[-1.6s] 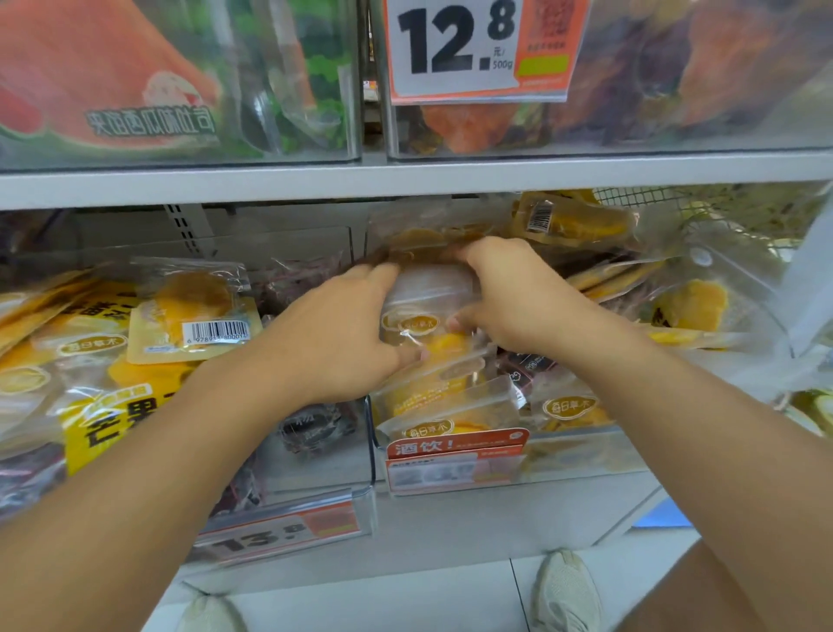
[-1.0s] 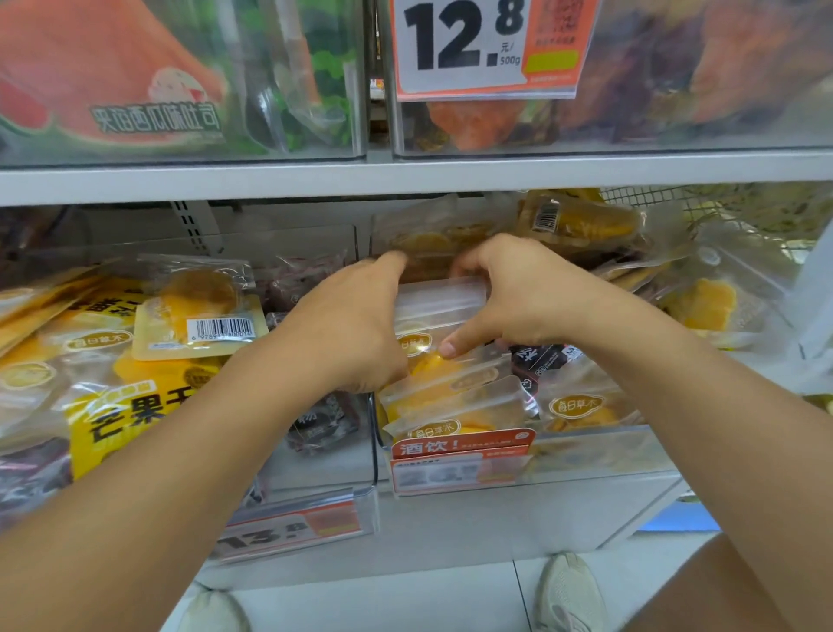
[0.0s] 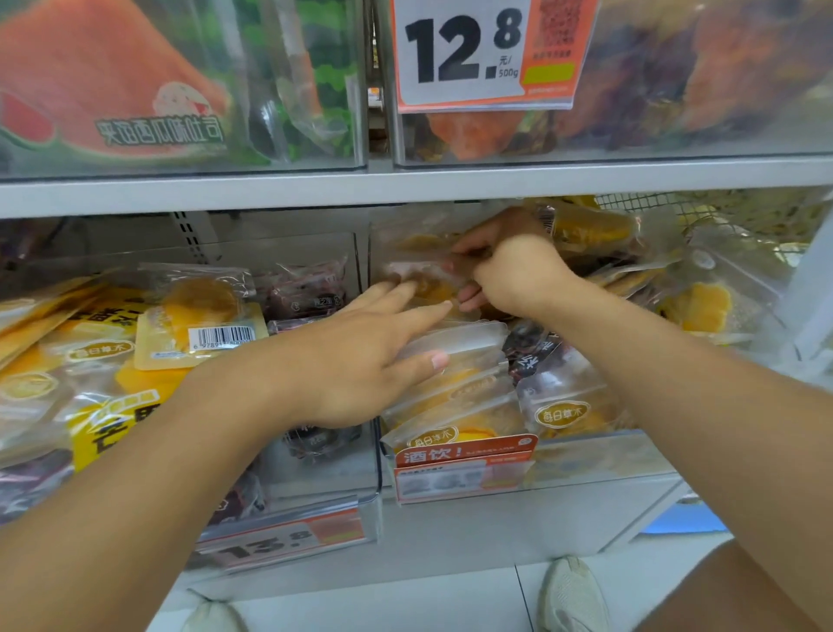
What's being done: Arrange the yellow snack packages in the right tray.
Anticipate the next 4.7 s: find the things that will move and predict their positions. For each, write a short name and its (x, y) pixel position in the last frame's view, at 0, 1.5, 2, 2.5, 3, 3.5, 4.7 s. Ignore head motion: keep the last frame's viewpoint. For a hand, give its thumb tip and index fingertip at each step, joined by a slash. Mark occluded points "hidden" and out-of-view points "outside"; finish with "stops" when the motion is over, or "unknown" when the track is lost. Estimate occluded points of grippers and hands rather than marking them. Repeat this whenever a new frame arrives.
clear dried mango packet: hidden (486, 300) (481, 295) (499, 281) (505, 275) (497, 294) (449, 372)
left hand: (450, 353)/(458, 293) (475, 336)/(412, 316) (476, 329)/(457, 285) (476, 328)/(420, 264) (480, 329)/(417, 269) (490, 351)/(463, 325) (407, 273)/(420, 275)
right hand: (448, 265)/(439, 258) (451, 293)/(454, 287) (417, 282)/(424, 271) (524, 260)/(510, 254) (522, 267)/(523, 260) (511, 300)/(508, 292) (472, 348)/(454, 356)

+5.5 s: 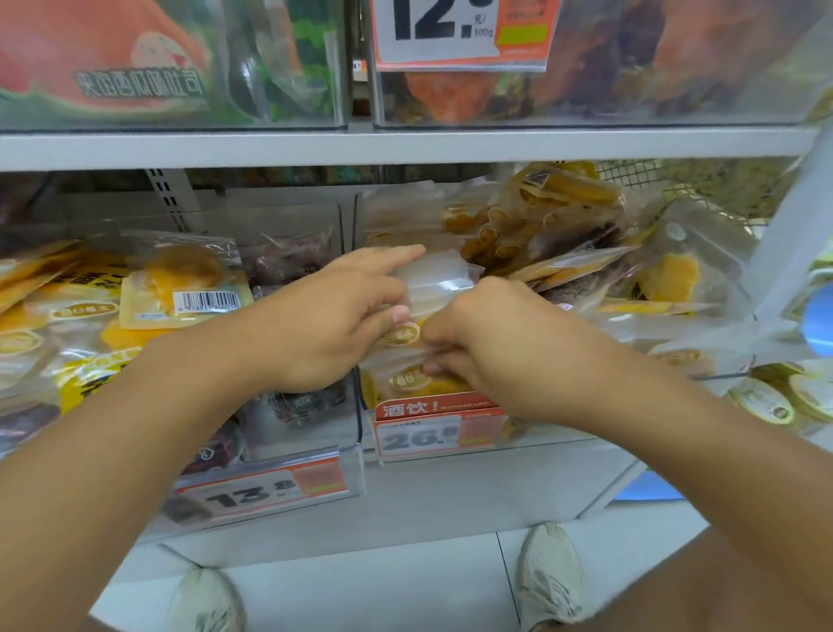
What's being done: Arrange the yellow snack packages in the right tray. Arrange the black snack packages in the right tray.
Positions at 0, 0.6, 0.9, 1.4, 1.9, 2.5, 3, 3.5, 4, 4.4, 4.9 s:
black dried bayberry packet: (531, 308) (531, 308) (531, 308) (531, 308) (507, 304) (534, 240) (249, 344) (265, 413) (256, 414) (256, 414) hidden
black dried bayberry packet: hidden hidden hidden hidden hidden (445, 231) (185, 247) (215, 254) (221, 245) (285, 289) (290, 425)
left hand: (408, 312)/(392, 343) (549, 333)/(525, 264) (509, 328)/(484, 315) (558, 323)/(505, 320) (554, 360)/(503, 375) (498, 272)/(486, 194) (173, 263)/(164, 226) (183, 269)/(170, 243) (204, 267)/(184, 240) (263, 379)/(245, 284) (249, 364)/(245, 355)
right hand: (423, 358)/(469, 366) (559, 369)/(546, 331) (559, 333)/(559, 321) (553, 309)/(516, 259) (504, 300)/(481, 286) (583, 213)/(565, 191) (281, 295)/(286, 297) (304, 413)/(224, 359) (241, 351)/(293, 305) (246, 314)/(257, 265) (296, 395)/(275, 372)

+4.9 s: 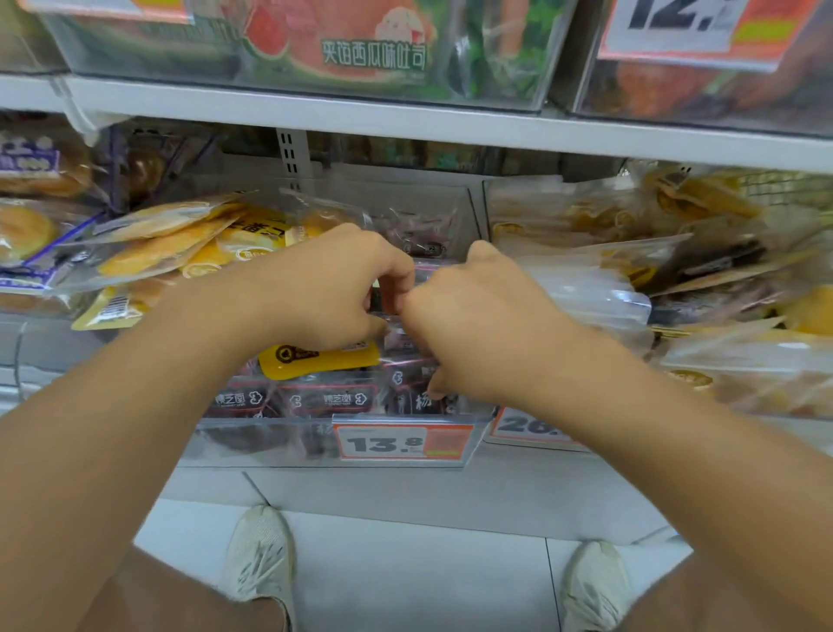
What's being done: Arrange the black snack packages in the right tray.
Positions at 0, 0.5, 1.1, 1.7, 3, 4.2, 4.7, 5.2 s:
black dried bayberry packet: (419, 388) (438, 398) stops
black dried bayberry packet: hidden (689, 305) (665, 305) (674, 209) (506, 195) hidden hidden hidden
black dried bayberry packet: hidden hidden hidden (713, 268) (770, 239) (414, 250) (416, 220) (427, 184)
left hand: (392, 326)/(400, 316) (664, 290)/(649, 276) (721, 344)/(667, 304) (693, 240)/(720, 213) (512, 222)/(526, 195) (401, 288)/(412, 240) (386, 321)/(372, 242) (389, 315)/(372, 248)
right hand: (432, 362)/(438, 336) (724, 304)/(714, 292) (714, 305)/(695, 283) (786, 297)/(778, 244) outside (418, 296)/(433, 250) (460, 199)/(448, 194) (469, 172)/(461, 178)

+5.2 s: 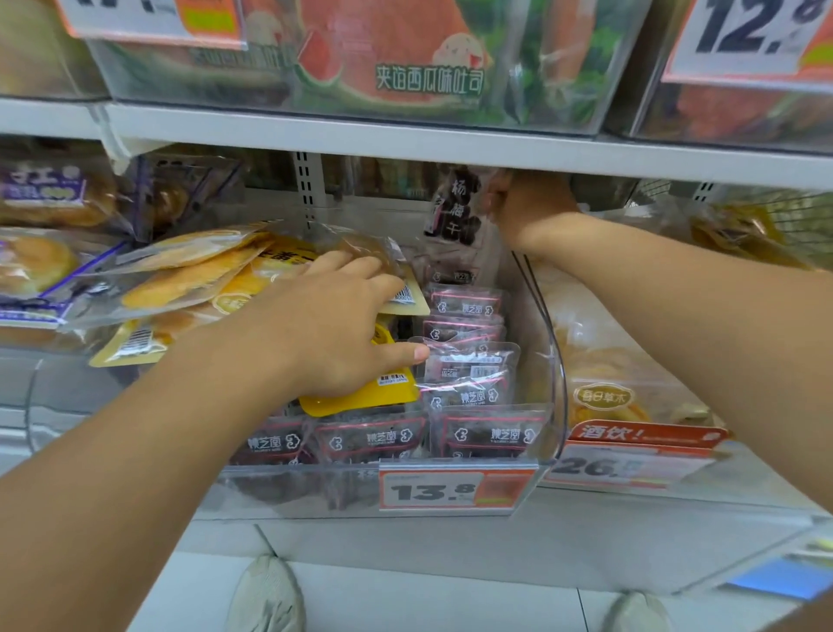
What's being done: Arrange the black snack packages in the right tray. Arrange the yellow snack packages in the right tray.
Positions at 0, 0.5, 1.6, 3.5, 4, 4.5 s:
black dried bayberry packet: (458, 211) (464, 217) (446, 235) stops
clear and yellow dried mango packet: hidden hidden hidden outside (818, 307) (792, 312)
clear and yellow dried mango packet: hidden hidden (736, 281) (716, 273) (720, 282) (716, 255)
left hand: (433, 346)/(406, 276) (452, 326)/(414, 276) (786, 331)/(705, 307) (718, 310)/(744, 231) (687, 314)/(750, 249) (698, 322)/(749, 248)
right hand: (497, 200)/(487, 206) (491, 210)/(484, 213) (820, 296)/outside outside unknown

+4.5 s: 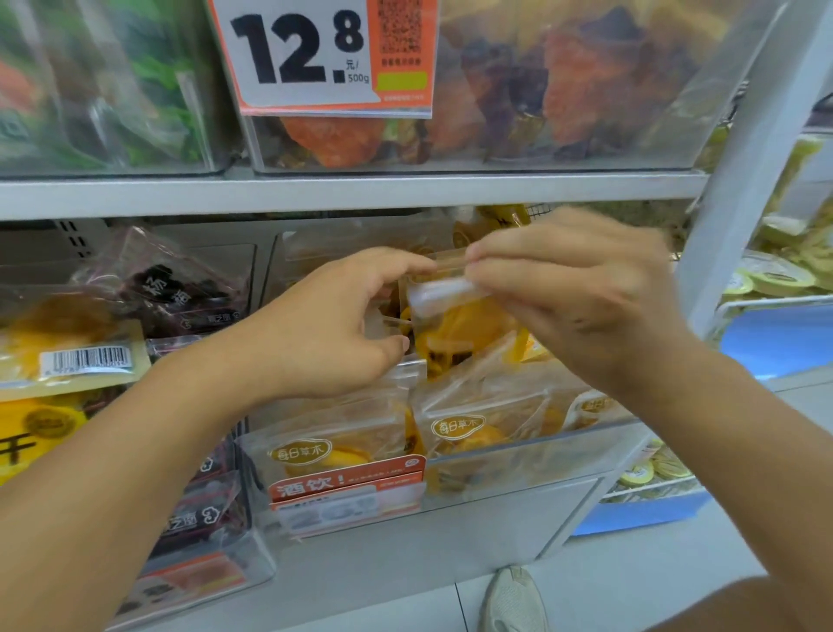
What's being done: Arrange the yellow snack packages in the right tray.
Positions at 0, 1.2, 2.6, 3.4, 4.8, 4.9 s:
clear and yellow dried mango packet: (462, 326) (444, 314) (377, 338) (346, 336) hidden hidden
clear and yellow dried mango packet: (423, 271) (407, 296) hidden hidden hidden hidden
left hand: (413, 341)/(445, 262) (336, 314)/(341, 323) (349, 326)/(342, 346) (305, 308)/(308, 326) (448, 328)/(421, 322) (437, 321)/(406, 332)
right hand: (482, 277)/(473, 284) (462, 307)/(478, 303) (404, 342)/(404, 326) (353, 273)/(380, 268) (491, 286)/(482, 292) (507, 279)/(492, 281)

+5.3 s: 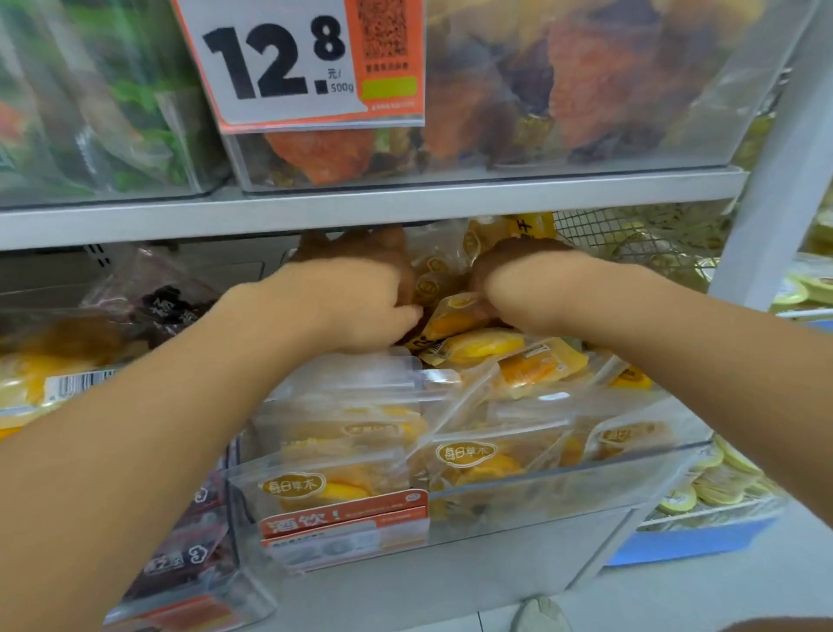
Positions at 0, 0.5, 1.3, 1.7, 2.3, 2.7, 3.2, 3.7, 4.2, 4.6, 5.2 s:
yellow fruit packet with barcode: (508, 356) (508, 356) (508, 356) (508, 356) (508, 356) (508, 356) (508, 356) (508, 356) (476, 371) (459, 372) (445, 381)
bright yellow mango pouch: hidden hidden hidden hidden hidden hidden hidden hidden hidden (550, 314) (527, 323)
left hand: (427, 310)/(401, 308) (418, 309)/(396, 328) (396, 309)/(388, 325) (447, 327)/(437, 312) (430, 315)/(431, 318) (412, 317)/(426, 300) (503, 406)/(490, 292) (483, 433)/(378, 407) (487, 342)/(441, 384) (502, 310)/(466, 335) (496, 333)/(468, 335)
right hand: (494, 302)/(502, 308) (526, 318)/(528, 317) (521, 291)/(505, 284) (496, 306)/(474, 291) (471, 289)/(453, 284) (480, 401)/(443, 358) (503, 297)/(489, 301) (474, 313)/(485, 305) (551, 378)/(487, 327) (525, 294)/(527, 303) (573, 341)/(573, 345)

